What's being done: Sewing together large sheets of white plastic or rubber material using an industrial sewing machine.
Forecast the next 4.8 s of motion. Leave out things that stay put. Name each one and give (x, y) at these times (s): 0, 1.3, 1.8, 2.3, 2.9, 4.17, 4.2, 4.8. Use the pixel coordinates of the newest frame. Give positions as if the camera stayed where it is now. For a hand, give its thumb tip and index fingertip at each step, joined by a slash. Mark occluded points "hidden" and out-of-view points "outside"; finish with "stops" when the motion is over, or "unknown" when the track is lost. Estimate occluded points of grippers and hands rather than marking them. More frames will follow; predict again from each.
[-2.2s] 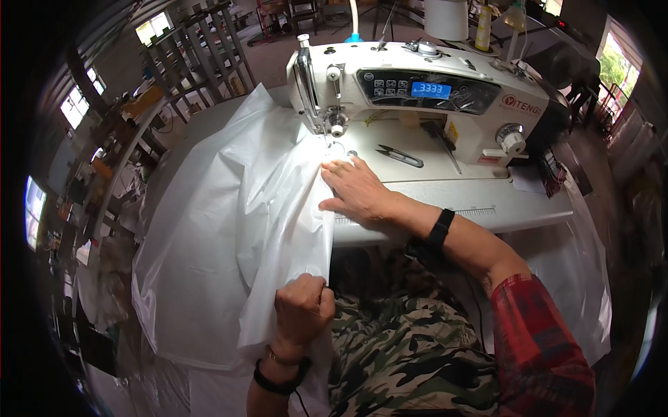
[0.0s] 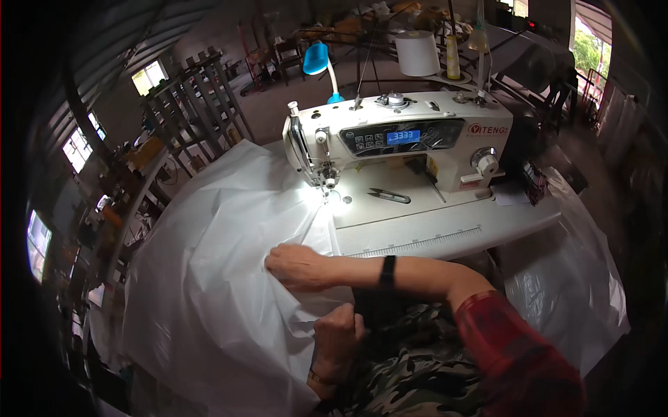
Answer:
large white plastic sheet: (224, 271) (225, 265) (235, 257) (232, 256) (225, 263) stops
left hand: (348, 316)/(348, 312) (335, 236)/(332, 238) (331, 256)/(329, 254) (319, 234)/(312, 217) (318, 219)/(297, 196) (314, 230)/(314, 227) (314, 229)/(314, 226) (315, 226)/(295, 205)
right hand: (283, 279)/(282, 268) (342, 231)/(333, 223) (343, 230)/(335, 227) (338, 235)/(330, 226) (333, 230)/(327, 217) (329, 190)/(330, 188) (329, 189)/(331, 188) (333, 197)/(333, 192)

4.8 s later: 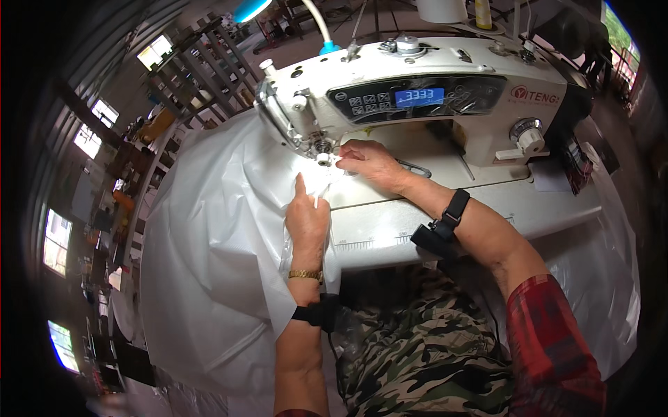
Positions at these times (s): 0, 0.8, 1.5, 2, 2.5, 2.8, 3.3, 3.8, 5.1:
large white plastic sheet: (224, 250) (227, 271) (224, 270) (212, 268) (244, 287) (247, 294) (243, 329) (249, 337) (224, 308)
left hand: (318, 200)/(296, 175) (333, 267)/(310, 245) (216, 332)/(200, 327) (182, 311)/(168, 308) (215, 334)/(203, 331) (299, 349)/(295, 338) (346, 377)/(342, 362) (360, 375)/(355, 371) outside/(239, 410)
right hand: (337, 167)/(339, 160) (360, 205)/(355, 192) (318, 289)/(308, 284) (342, 324)/(336, 319) (443, 298)/(441, 280) (364, 323)/(367, 306) (439, 341)/(417, 347) (412, 369)/(377, 337) (347, 315)/(342, 296)

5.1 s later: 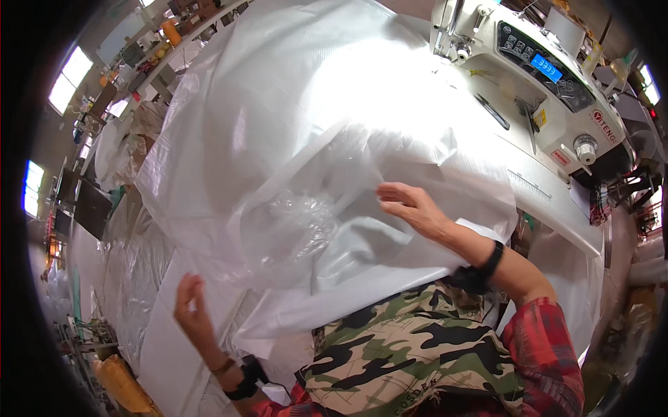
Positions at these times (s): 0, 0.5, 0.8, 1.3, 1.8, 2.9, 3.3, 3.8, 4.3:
large white plastic sheet: (313, 136) (313, 136) (313, 136) (313, 136) (295, 111) (271, 84) (266, 107) (291, 113) (291, 113)
clear plastic film: (308, 214) (311, 221) (254, 227) (259, 202) (354, 77) (327, 135) (340, 193) (372, 223) (364, 201)
left hand: (197, 290)/(190, 277) (240, 268)/(242, 261) (104, 295)/(104, 291) (64, 274)/(57, 253) (332, 181)/(331, 172) (290, 210)/(290, 207) (298, 275)/(300, 270) (285, 321)/(290, 300) (318, 235)/(313, 239)
right hand: (381, 205)/(378, 190) (383, 188)/(375, 199) (479, 113)/(459, 106) (339, 212)/(335, 212) (358, 174)/(324, 158) (336, 215)/(335, 194) (432, 190)/(404, 196) (361, 242)/(355, 232) (367, 243)/(362, 247)

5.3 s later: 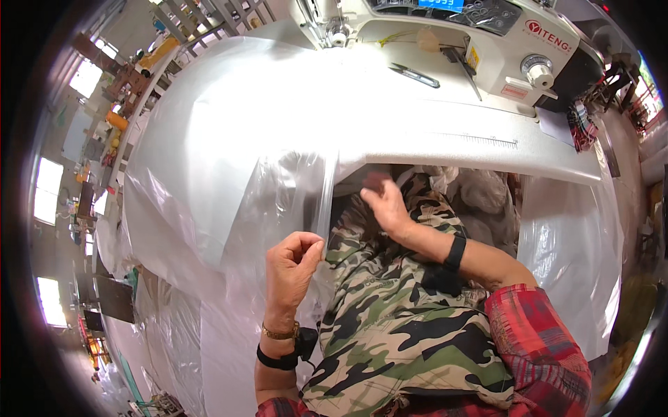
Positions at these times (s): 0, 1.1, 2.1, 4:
large white plastic sheet: (219, 167) (219, 181) (206, 202) (214, 160)
clear plastic film: (277, 224) (283, 219) (272, 228) (285, 185)
left hand: (319, 243)/(322, 243) (347, 252)/(340, 249) (348, 263)/(345, 260) (327, 249)/(333, 232)
right hand: (360, 184)/(364, 175) (345, 309)/(352, 293) (363, 139)/(349, 137) (333, 123)/(342, 94)

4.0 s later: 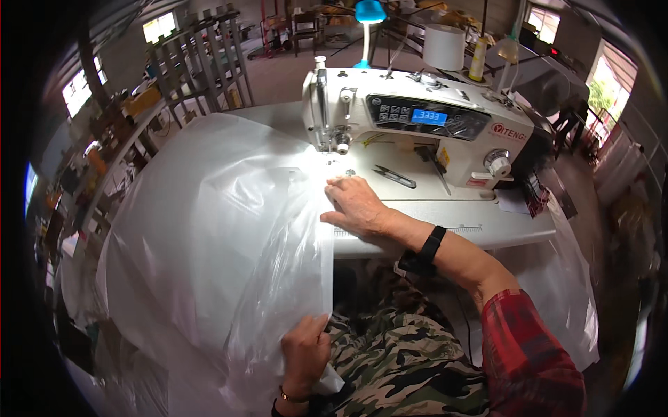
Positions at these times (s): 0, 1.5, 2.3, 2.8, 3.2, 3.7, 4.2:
large white plastic sheet: (214, 245) (214, 240) (218, 253) (236, 256) (236, 262) (238, 281) (243, 272)
clear plastic film: (282, 276) (279, 273) (286, 282) (289, 292) (287, 305) (297, 315) (290, 310)
left hand: (324, 333)/(329, 318) (324, 315)/(310, 304) (305, 323)/(308, 331) (322, 323)/(325, 321) (319, 323)/(324, 325) (358, 329)/(357, 328) (349, 335)/(348, 338)
right hand: (322, 219)/(330, 192) (358, 288)/(361, 267) (367, 308)/(377, 306) (339, 365)/(331, 353) (379, 300)/(393, 295) (371, 356)/(372, 352) (354, 377)/(359, 370)

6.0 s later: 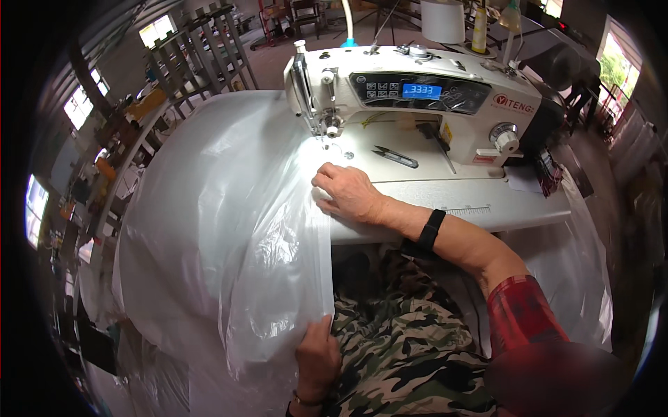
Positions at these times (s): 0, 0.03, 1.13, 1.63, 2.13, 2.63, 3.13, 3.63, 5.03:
large white plastic sheet: (214, 229) (215, 227) (218, 217) (212, 227) (217, 224) (205, 239) (213, 250) (230, 243) (220, 253)
clear plastic film: (277, 266) (277, 264) (268, 239) (276, 257) (255, 238) (270, 250) (273, 267) (286, 262) (280, 257)
left hand: (328, 336)/(327, 313) (328, 334)/(328, 312) (320, 208)/(326, 198) (344, 326)/(346, 313) (227, 281)/(221, 274) (364, 257)/(366, 239) (339, 266)/(319, 247) (353, 283)/(349, 283) (374, 319)/(375, 306)
right hand: (322, 205)/(319, 189) (322, 202)/(321, 185) (321, 189)/(323, 177) (329, 255)/(330, 239) (340, 276)/(346, 274) (341, 279)/(344, 274) (353, 273)/(355, 244) (355, 275)/(357, 280) (356, 286)/(366, 289)

